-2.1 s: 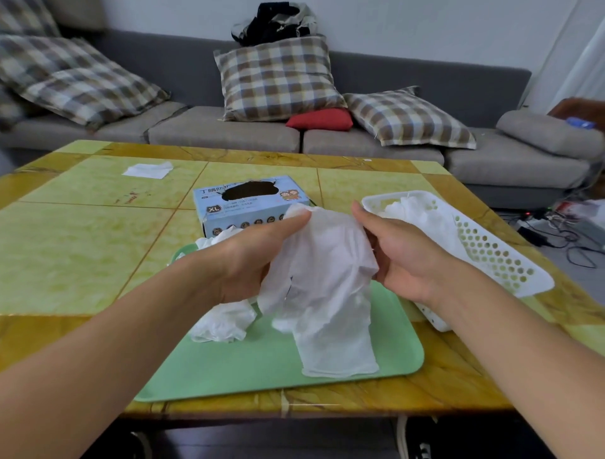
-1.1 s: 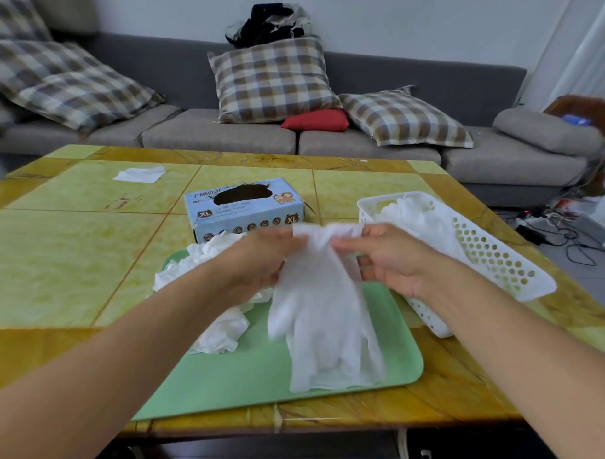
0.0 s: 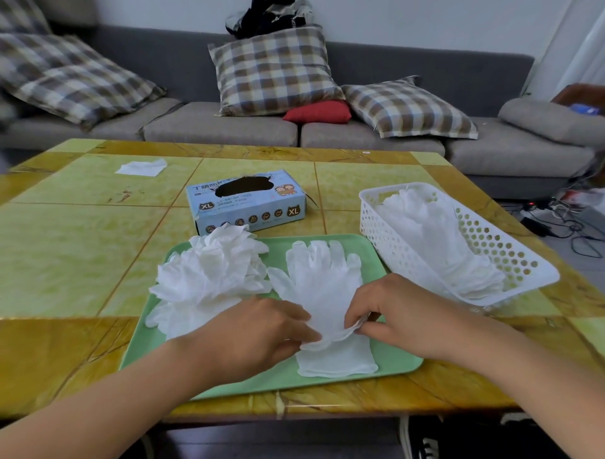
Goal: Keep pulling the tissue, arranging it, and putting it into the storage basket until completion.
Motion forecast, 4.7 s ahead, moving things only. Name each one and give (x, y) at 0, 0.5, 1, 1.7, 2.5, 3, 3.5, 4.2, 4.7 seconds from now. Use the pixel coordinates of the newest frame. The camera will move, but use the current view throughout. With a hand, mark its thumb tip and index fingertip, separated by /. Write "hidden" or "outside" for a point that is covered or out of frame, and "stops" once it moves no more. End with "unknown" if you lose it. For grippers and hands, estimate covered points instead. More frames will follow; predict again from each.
white disposable glove: (321, 292) (328, 311) (335, 289) (566, 153) (475, 188) (480, 233) (452, 244) (408, 203) (408, 203)
white disposable glove: (336, 358) (333, 324) (331, 290) (460, 205) (441, 210) hidden hidden hidden hidden
left hand: (309, 340)/(324, 336) (311, 373)/(323, 351) (322, 291)/(322, 295) (479, 126)/(467, 120) (434, 234)/(421, 239) (430, 226)/(422, 216) (416, 254)/(407, 232) (171, 284)/(192, 252) (202, 286)/(225, 266)
right hand: (355, 325)/(341, 325) (366, 369)/(354, 357) (359, 308)/(364, 314) (498, 115)/(460, 111) (460, 242)/(461, 238) (448, 269)/(421, 216) (438, 276)/(403, 220) (177, 307)/(179, 294) (225, 339)/(224, 332)

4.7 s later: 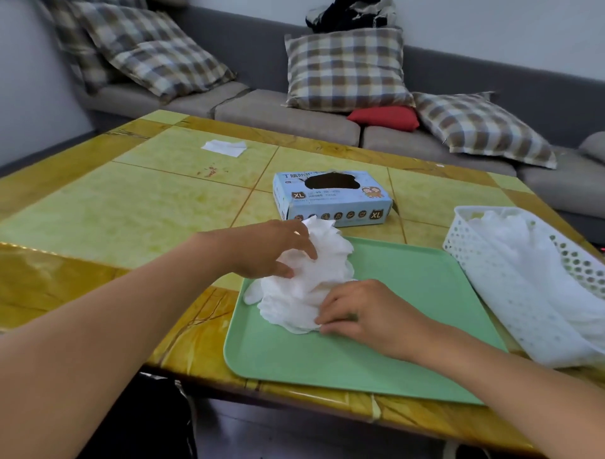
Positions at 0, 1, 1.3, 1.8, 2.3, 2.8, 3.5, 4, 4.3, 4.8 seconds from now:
white disposable glove: (302, 293) (509, 311) (470, 260) (468, 279) (430, 288) (420, 293) (411, 318) stops
white disposable glove: hidden hidden hidden hidden hidden hidden hidden (289, 275) (289, 275) (327, 250)
left hand: (296, 273)/(318, 257) (326, 270)/(334, 218) (498, 259)/(471, 228) (439, 221)/(482, 239) (406, 227)/(414, 240) (386, 321)/(393, 315) (390, 289)/(397, 270) (278, 287)/(307, 241) (280, 275)/(300, 243) (293, 295)/(308, 225)
right hand: (320, 330)/(316, 322) (477, 232)/(458, 234) (469, 218)/(431, 218) (472, 251)/(458, 246) (435, 241)/(429, 238) (437, 317)/(426, 302) (417, 348)/(391, 286) (297, 286)/(306, 282) (288, 306)/(287, 289) (356, 230)/(341, 234)

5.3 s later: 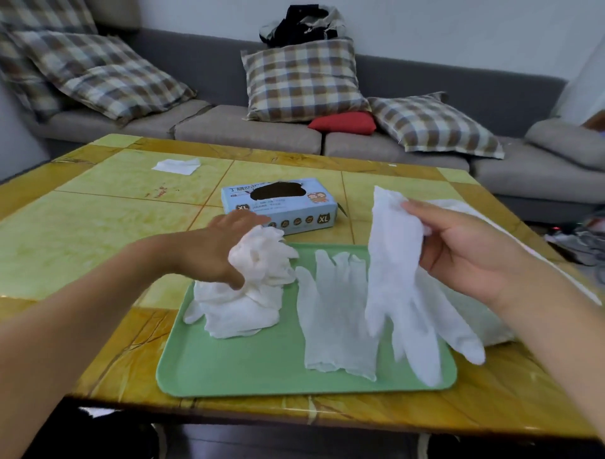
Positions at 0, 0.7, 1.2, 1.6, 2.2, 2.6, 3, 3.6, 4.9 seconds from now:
white disposable glove: (337, 312) (337, 312) (337, 312) (337, 312) (337, 312) (337, 312) (349, 313) (366, 313) (546, 171)
white disposable glove: (402, 279) (360, 289) (362, 274) (362, 230) (349, 280) (348, 304) (348, 311) (354, 303) (518, 166)
left hand: (247, 289)/(274, 222) (343, 222)/(370, 231) (338, 236)/(349, 249) (341, 189)/(359, 198) (321, 289)/(342, 290) (318, 323)/(330, 326) (317, 348)/(332, 332) (346, 332)/(329, 327) (529, 87)/(524, 91)
right hand: (404, 202)/(388, 202) (375, 261)/(354, 237) (379, 243)/(360, 250) (391, 194)/(376, 192) (369, 301)/(358, 303) (374, 348)/(362, 345) (371, 381)/(364, 367) (366, 324)/(367, 326) (567, 89)/(550, 88)

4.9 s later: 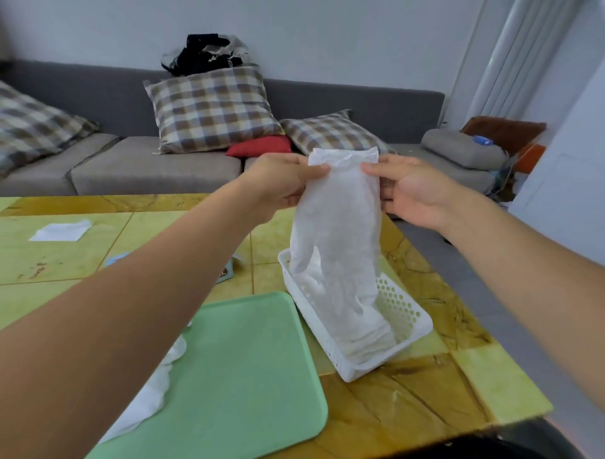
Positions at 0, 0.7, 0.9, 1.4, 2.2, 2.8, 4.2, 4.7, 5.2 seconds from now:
white disposable glove: (338, 251) (344, 291) hidden hidden hidden hidden hidden hidden hidden
white disposable glove: (338, 232) (341, 284) (330, 302) stops
white disposable glove: hidden hidden hidden hidden hidden (131, 391) (188, 402) (196, 361) (224, 344)
left hand: (331, 170)/(327, 175) (343, 333)/(345, 325) (365, 301)/(349, 296) (331, 316)/(328, 280) (201, 292)/(199, 298) (113, 382)/(123, 351) (169, 400)/(175, 367) (174, 401)/(177, 336) (118, 372)/(143, 315)
right hand: (360, 169)/(353, 165) (382, 325)/(374, 324) (363, 300)/(360, 294) (345, 335)/(312, 291) (204, 306)/(202, 297) (142, 428)/(137, 410) (213, 415)/(199, 401) (230, 346)/(219, 358) (251, 301)/(237, 280)

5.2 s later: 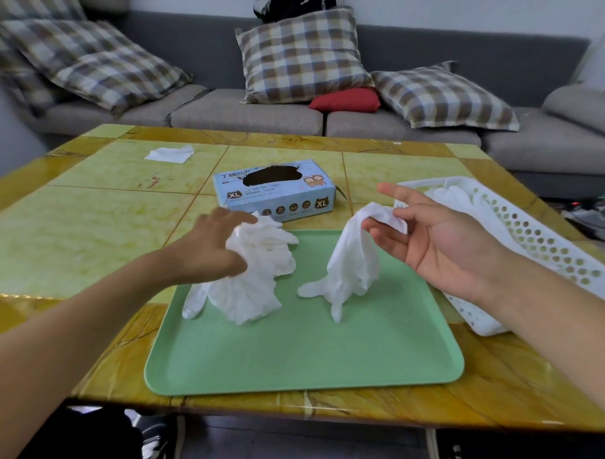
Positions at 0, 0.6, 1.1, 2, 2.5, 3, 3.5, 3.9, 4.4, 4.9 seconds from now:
white disposable glove: (352, 257) (363, 276) (345, 262) (362, 286) (363, 293) (364, 319) (370, 341) stops
white disposable glove: hidden hidden hidden hidden hidden hidden (237, 291) (279, 331) (350, 266) (368, 230)
left hand: (237, 267)/(257, 222) (347, 223)/(356, 234) (340, 226)/(345, 225) (327, 301)/(338, 296) (342, 316)/(337, 322) (330, 299)/(328, 288) (218, 297)/(244, 246) (224, 275)/(249, 251) (356, 245)/(347, 219) (350, 201)/(330, 187)
right hand: (389, 213)/(373, 187) (370, 227)/(369, 192) (372, 217)/(345, 229) (387, 312)/(375, 311) (378, 319)/(397, 330) (341, 308)/(340, 266) (245, 317)/(245, 320) (299, 303)/(297, 311) (370, 187)/(318, 217) (381, 182)/(369, 167)

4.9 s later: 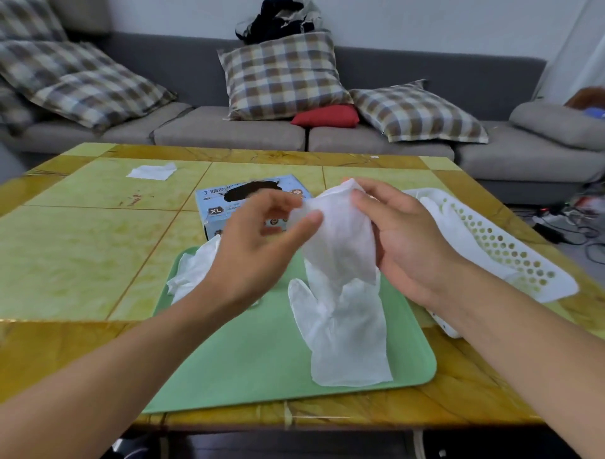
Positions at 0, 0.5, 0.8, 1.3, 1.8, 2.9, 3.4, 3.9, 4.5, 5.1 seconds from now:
white disposable glove: (345, 331) (345, 331) (345, 331) (345, 331) (345, 331) hidden (348, 271) (402, 228) (521, 91) (491, 244)
white disposable glove: (338, 241) (311, 264) (321, 262) (336, 307) (337, 277) (341, 312) (341, 259) (393, 209) (516, 80) (473, 239)
left hand: (319, 215)/(302, 203) (302, 219)/(329, 218) (308, 225)/(330, 237) (326, 241)/(343, 256) (316, 305)/(330, 299) (300, 362)/(337, 351) (331, 225)/(337, 252) (409, 136)/(417, 143) (542, 25)/(512, 50) (459, 274)/(467, 273)
right hand: (349, 197)/(338, 183) (321, 245)/(322, 228) (345, 223)/(333, 225) (356, 243)/(345, 250) (362, 298)/(362, 305) (373, 354)/(364, 356) (368, 219)/(346, 219) (429, 161)/(397, 149) (555, 32)/(548, 21) (519, 279)/(493, 273)

